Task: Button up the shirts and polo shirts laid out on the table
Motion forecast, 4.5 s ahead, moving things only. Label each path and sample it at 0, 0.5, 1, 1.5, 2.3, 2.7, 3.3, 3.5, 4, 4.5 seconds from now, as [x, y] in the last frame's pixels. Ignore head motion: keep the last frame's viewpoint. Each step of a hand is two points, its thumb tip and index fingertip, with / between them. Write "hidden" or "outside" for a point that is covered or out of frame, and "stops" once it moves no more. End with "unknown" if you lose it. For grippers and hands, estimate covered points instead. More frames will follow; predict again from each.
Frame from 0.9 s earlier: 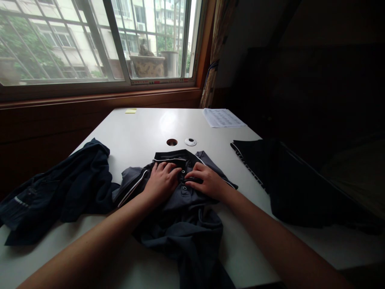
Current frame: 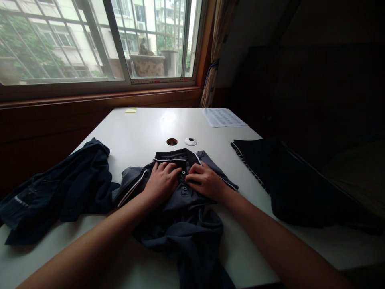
left hand: [177, 178]/[182, 169] [178, 176]/[183, 170] [184, 180]/[185, 179] [183, 181]/[183, 181] [182, 178]/[183, 179] [182, 178]/[183, 178] [182, 178]/[182, 178] [182, 178]/[182, 179] [180, 178]/[184, 174] [176, 174]/[177, 175]
right hand: [188, 181]/[185, 182] [190, 179]/[186, 178] [189, 178]/[187, 177] [189, 177]/[190, 176] [188, 181]/[185, 176] [187, 182]/[187, 179] [187, 180]/[186, 179] [187, 180]/[187, 178] [192, 177]/[190, 175] [194, 175]/[192, 174]

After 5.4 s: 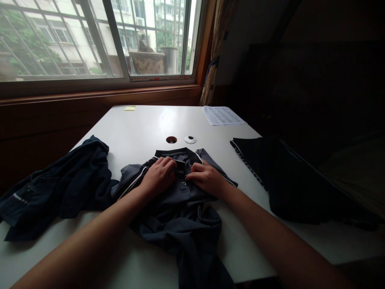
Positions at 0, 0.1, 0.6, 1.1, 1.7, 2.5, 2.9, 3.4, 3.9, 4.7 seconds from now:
left hand: [174, 172]/[178, 170] [176, 175]/[183, 170] [177, 172]/[180, 173] [169, 165]/[173, 163] [170, 165]/[173, 164] [178, 173]/[183, 172] [184, 181]/[184, 179] [183, 177]/[181, 175] stops
right hand: [191, 177]/[186, 180] [191, 177]/[185, 180] [191, 177]/[185, 180] [196, 171]/[190, 174] [193, 172]/[189, 168] [194, 169]/[191, 167] [194, 170]/[189, 166] [196, 168]/[195, 165] [185, 178]/[184, 176] [185, 177]/[185, 176]

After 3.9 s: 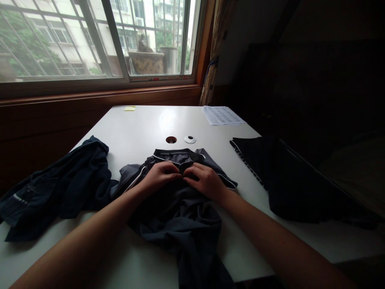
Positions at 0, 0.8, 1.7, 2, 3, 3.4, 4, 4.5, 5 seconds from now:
left hand: [181, 176]/[180, 176] [182, 177]/[180, 176] [178, 177]/[182, 176] [176, 177]/[187, 172] [177, 173]/[182, 169] [177, 173]/[181, 168] [177, 174]/[180, 171] [177, 174]/[182, 171] [176, 176]/[179, 173]
right hand: [185, 178]/[184, 176] [185, 177]/[185, 176] [193, 171]/[185, 168] [196, 167]/[189, 166] [199, 167]/[193, 164] [200, 170]/[194, 170] [199, 171]/[193, 171] stops

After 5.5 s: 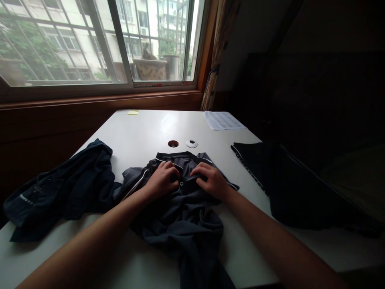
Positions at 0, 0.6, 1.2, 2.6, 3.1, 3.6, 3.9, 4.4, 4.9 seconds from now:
gray polo shirt with white piping: [180, 209] [181, 207] [181, 207] [159, 167] [156, 165] [160, 178] [161, 182] [162, 173] [177, 176]
left hand: [176, 181]/[179, 178] [177, 179]/[180, 177] [180, 180]/[188, 174] [92, 115]/[83, 105] [116, 124]/[113, 116] [113, 125]/[110, 118] [118, 128]/[120, 122] [97, 114]/[95, 106] [128, 129]/[133, 125]
right hand: [198, 178]/[192, 177] [198, 176]/[191, 174] [197, 170]/[205, 170] [212, 164]/[212, 161] [186, 185]/[180, 172] [195, 244]/[182, 237] [182, 196]/[177, 191] [204, 176]/[199, 173] [231, 155]/[228, 154]

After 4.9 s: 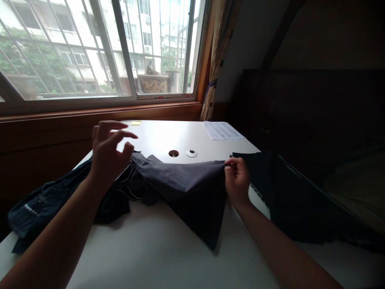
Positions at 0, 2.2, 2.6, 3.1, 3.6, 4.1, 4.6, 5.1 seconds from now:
gray polo shirt with white piping: [177, 186] hidden [85, 196] [85, 196] [84, 197] [82, 197] [77, 193] [61, 189]
black polo shirt: [295, 198] [295, 198] [295, 198] [303, 199] [303, 199] [206, 190] [187, 203] [158, 228]
right hand: [228, 167]/[226, 165] [201, 182]/[194, 181] [221, 167]/[220, 161] [246, 167]/[246, 170] [234, 165]/[232, 167] [173, 230]/[165, 229] [199, 178]/[200, 164] [180, 210]/[172, 214]

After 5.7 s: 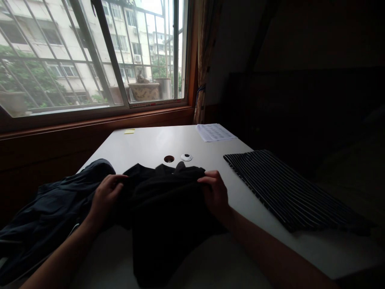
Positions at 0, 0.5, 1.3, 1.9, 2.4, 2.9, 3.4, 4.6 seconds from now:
black polo shirt: [168, 213] [156, 209] [170, 230] [171, 228] [172, 227] [169, 221] [177, 217] [175, 220]
left hand: [124, 183]/[127, 179] [117, 179]/[117, 176] [131, 196]/[136, 179] [129, 189]/[132, 175] [129, 189]/[130, 172] [131, 189]/[132, 175] [125, 187]/[129, 180] [149, 223]/[153, 225]
right hand: [205, 184]/[199, 182] [195, 221]/[187, 212] [184, 228]/[175, 209] [193, 202]/[190, 196] [201, 197]/[200, 198] [187, 202]/[180, 185] [214, 177]/[209, 178] [186, 216]/[192, 228]

